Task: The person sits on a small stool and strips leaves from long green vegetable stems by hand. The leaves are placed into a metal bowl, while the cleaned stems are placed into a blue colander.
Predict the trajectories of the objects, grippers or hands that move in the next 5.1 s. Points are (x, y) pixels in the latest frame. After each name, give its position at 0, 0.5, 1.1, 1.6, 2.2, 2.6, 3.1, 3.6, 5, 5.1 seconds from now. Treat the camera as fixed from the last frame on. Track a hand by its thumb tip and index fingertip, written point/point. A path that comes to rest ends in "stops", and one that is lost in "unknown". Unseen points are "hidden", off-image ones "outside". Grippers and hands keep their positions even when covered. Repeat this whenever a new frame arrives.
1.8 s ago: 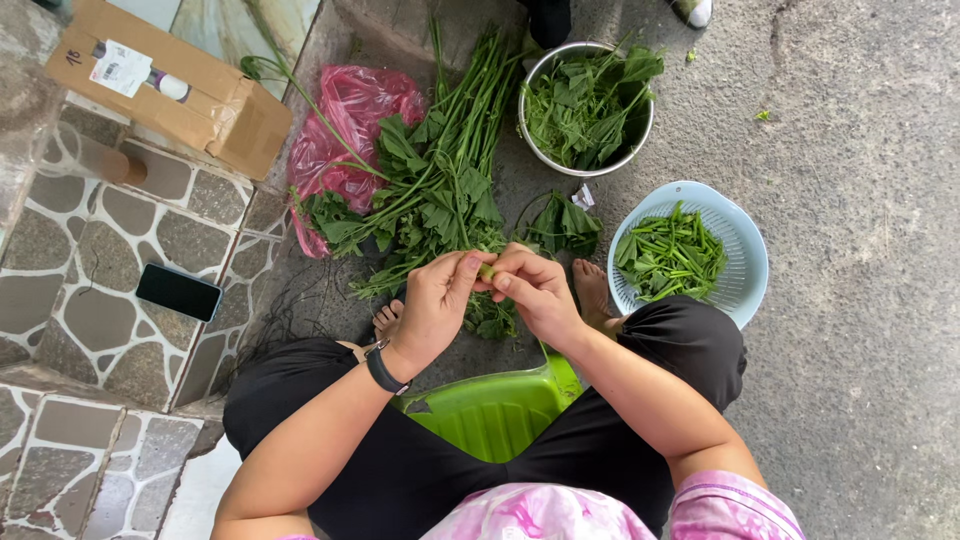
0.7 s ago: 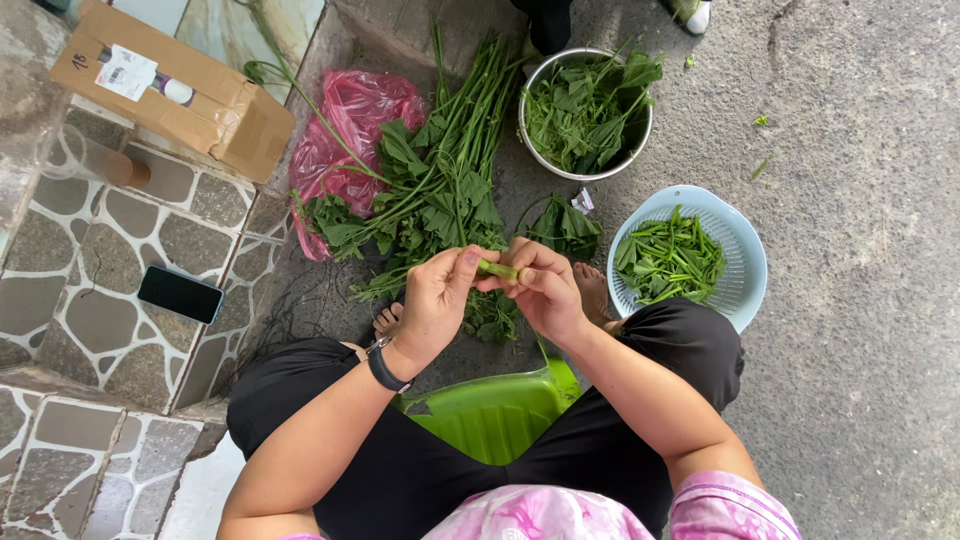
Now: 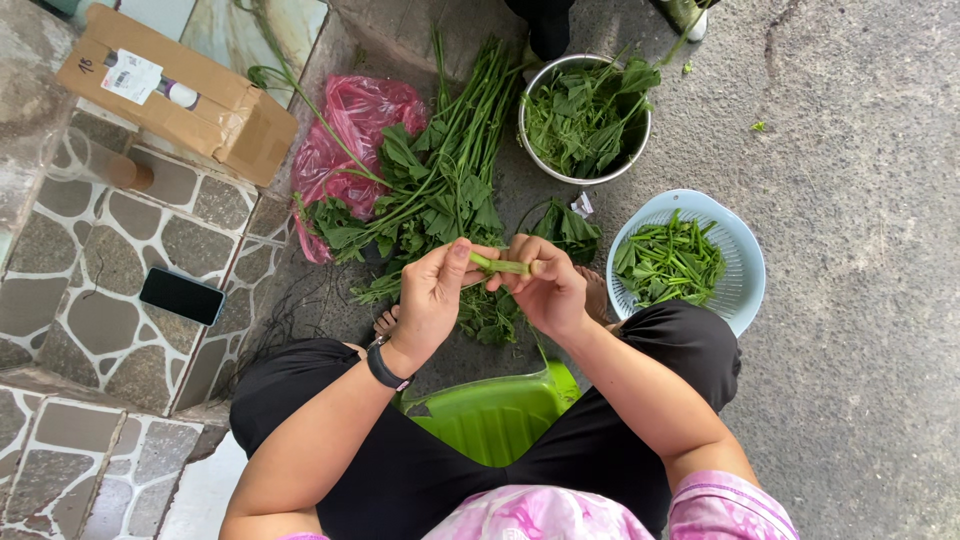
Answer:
green vegetable stem: (499, 266) (484, 267) (484, 268) (482, 268) (536, 311) (470, 234) (518, 275) (521, 266) (500, 272) (493, 267)
left hand: (467, 242)/(499, 250) (469, 243)/(495, 256) (469, 243)/(494, 259) (472, 240)/(494, 261) (518, 300)/(553, 283) (542, 289)/(573, 277) (504, 267)/(540, 241) (521, 268)/(535, 253) (490, 228)/(506, 235) (480, 222)/(494, 230)
right hand: (535, 268)/(529, 278) (500, 278)/(493, 282) (516, 288)/(509, 292) (526, 293)/(517, 300) (559, 323)/(555, 287) (564, 303)/(569, 294) (512, 285)/(515, 280) (517, 277)/(526, 278) (518, 303)/(521, 298) (512, 304)/(515, 301)

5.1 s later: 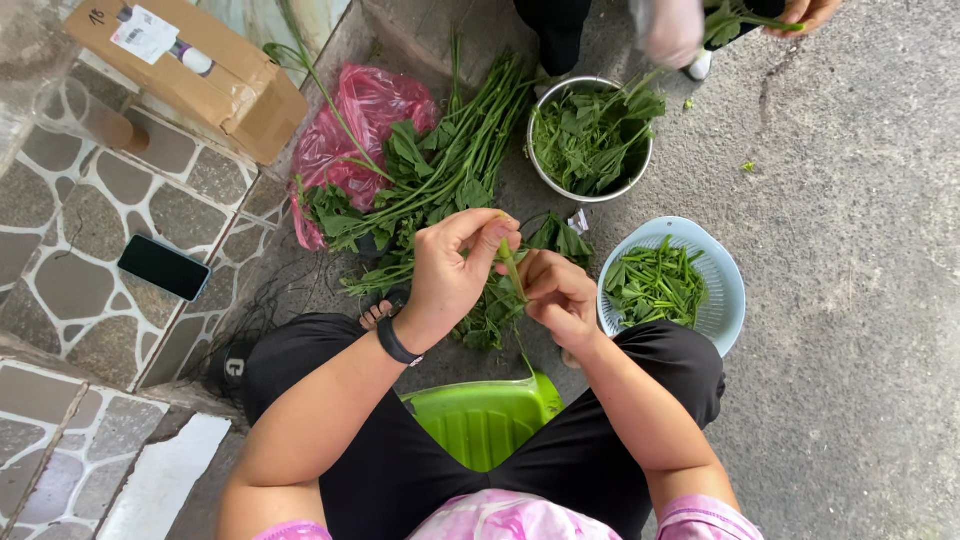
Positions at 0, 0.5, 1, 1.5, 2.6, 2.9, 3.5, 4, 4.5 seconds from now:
green vegetable stem: (510, 266) (530, 257) (540, 270) (549, 293) (541, 294) (533, 286) (524, 261) (519, 269) (559, 265)
left hand: (506, 219)/(517, 229) (535, 255)/(545, 248) (526, 263)/(546, 249) (539, 277)/(559, 264) (546, 280)/(549, 274) (524, 255)/(531, 264) (531, 256)/(533, 254) (508, 270)/(514, 264) (554, 291)/(562, 275)
right hand: (522, 304)/(525, 302) (512, 279)/(513, 277) (539, 292)/(544, 273) (558, 308)/(553, 304) (545, 304)/(548, 307) (544, 312)/(547, 314) (529, 276)/(530, 253) (516, 279)/(521, 261) (562, 266)/(570, 252)

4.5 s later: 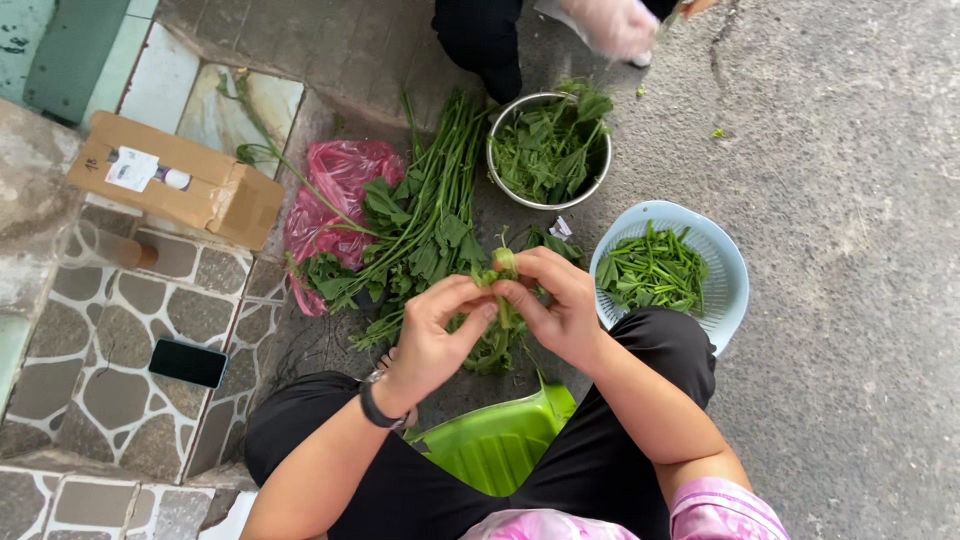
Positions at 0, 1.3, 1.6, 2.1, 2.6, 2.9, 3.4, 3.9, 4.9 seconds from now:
green vegetable stem: (494, 282) (444, 278) (465, 284) (453, 274) (455, 286) (469, 282) (452, 271) hidden hidden
left hand: (499, 306)/(502, 290) (435, 275)/(428, 265) (468, 302)/(473, 291) (441, 291)/(450, 282) (460, 303)/(462, 299) (455, 291)/(462, 285) (454, 290)/(447, 280) (695, 298)/(715, 261) (417, 259)/(423, 210)
right hand: (492, 282)/(495, 268) (481, 296)/(482, 263) (474, 296)/(474, 303) (469, 306)/(472, 245) (492, 286)/(480, 277) (483, 288)/(470, 279) (493, 279)/(489, 286) (494, 256)/(489, 258) (505, 270)/(490, 257)

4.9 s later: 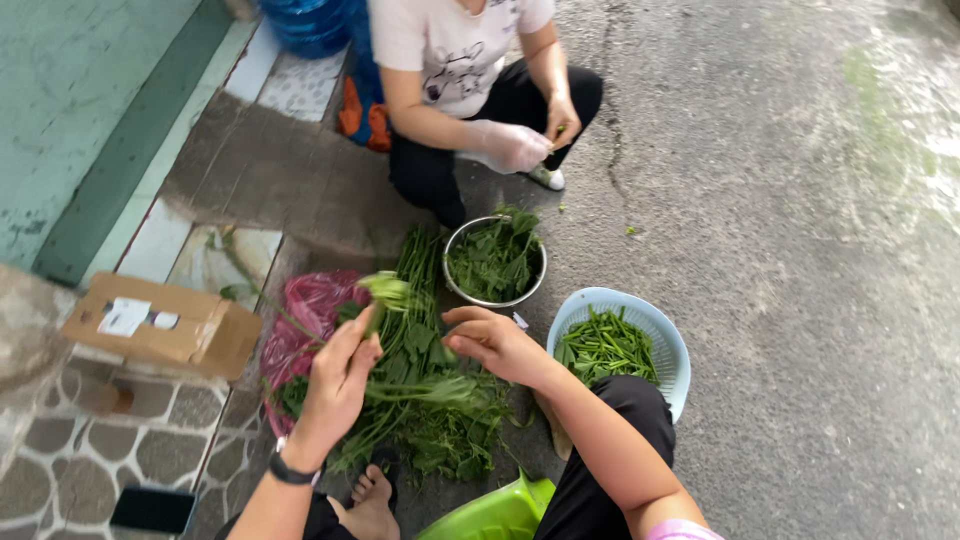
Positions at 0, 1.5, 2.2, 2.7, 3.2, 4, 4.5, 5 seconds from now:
long green vegetable stem: (375, 315) (348, 353) (427, 373) (428, 381) (429, 379) (423, 371) stops
left hand: (377, 346)/(380, 306) (396, 353)/(419, 340) (431, 395)/(433, 356) (413, 368)/(431, 364) (411, 361)/(429, 360) (414, 361)/(428, 358) (404, 353)/(422, 359) (402, 352)/(420, 356)
right hand: (451, 346)/(439, 339) (464, 378)/(461, 386) (426, 382)/(427, 386) (431, 394)/(431, 398) (432, 393)/(433, 395) stops

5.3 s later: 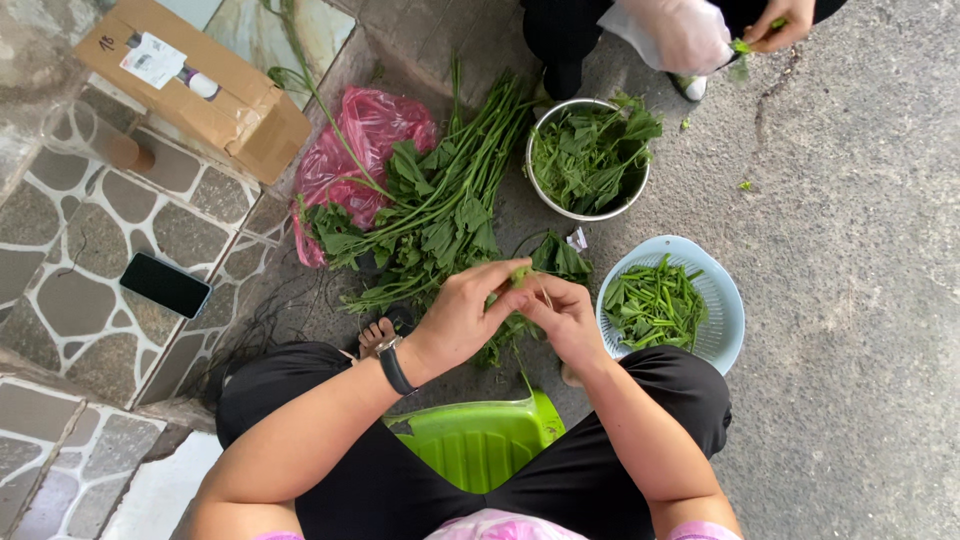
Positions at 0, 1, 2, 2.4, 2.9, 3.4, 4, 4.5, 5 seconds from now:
long green vegetable stem: (521, 278) (503, 287) (502, 283) (495, 285) (502, 279) (496, 282) (505, 271) (497, 272) (497, 269)
left hand: (525, 284)/(531, 270) (506, 259)/(513, 270) (510, 265)/(503, 279) (497, 257)/(500, 273) (512, 271)/(506, 278) (505, 260)/(497, 277) (510, 271)/(506, 279) (507, 265)/(498, 281) (506, 258)/(501, 278)
right hand: (510, 303)/(508, 301) (499, 312)/(503, 311) (496, 307)/(487, 305) (486, 310)/(479, 309) (494, 304)/(482, 307) (489, 315)/(482, 319) (492, 305)/(483, 316) (490, 308)/(487, 320) (485, 311)/(478, 317)

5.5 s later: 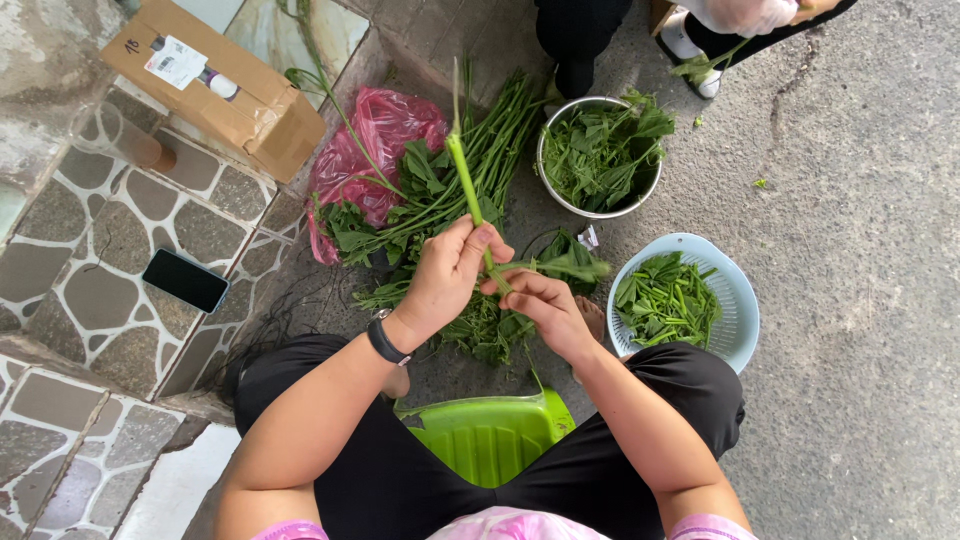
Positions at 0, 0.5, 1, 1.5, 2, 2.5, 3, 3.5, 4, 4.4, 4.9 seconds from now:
long green vegetable stem: (486, 247) (468, 243) (396, 213) (291, 169) (448, 237) (530, 277) stops
left hand: (484, 224)/(499, 249) (445, 197)/(473, 221) (304, 132)/(335, 136) (340, 152)/(364, 108) (483, 248)/(496, 235) (508, 279)/(535, 261) (523, 295)/(543, 257) (517, 262)/(518, 292) (514, 253)/(522, 286) (512, 249)/(524, 272) (509, 246)/(524, 269)
right hand: (506, 298)/(500, 308) (522, 304)/(522, 314) (542, 285)/(542, 296) (532, 280)/(528, 275) (569, 248)/(572, 218) (541, 285)/(541, 290) (531, 286)/(521, 284) (513, 288)/(508, 288) (530, 290)/(523, 293) (540, 291)/(530, 293) (545, 291)/(535, 293)

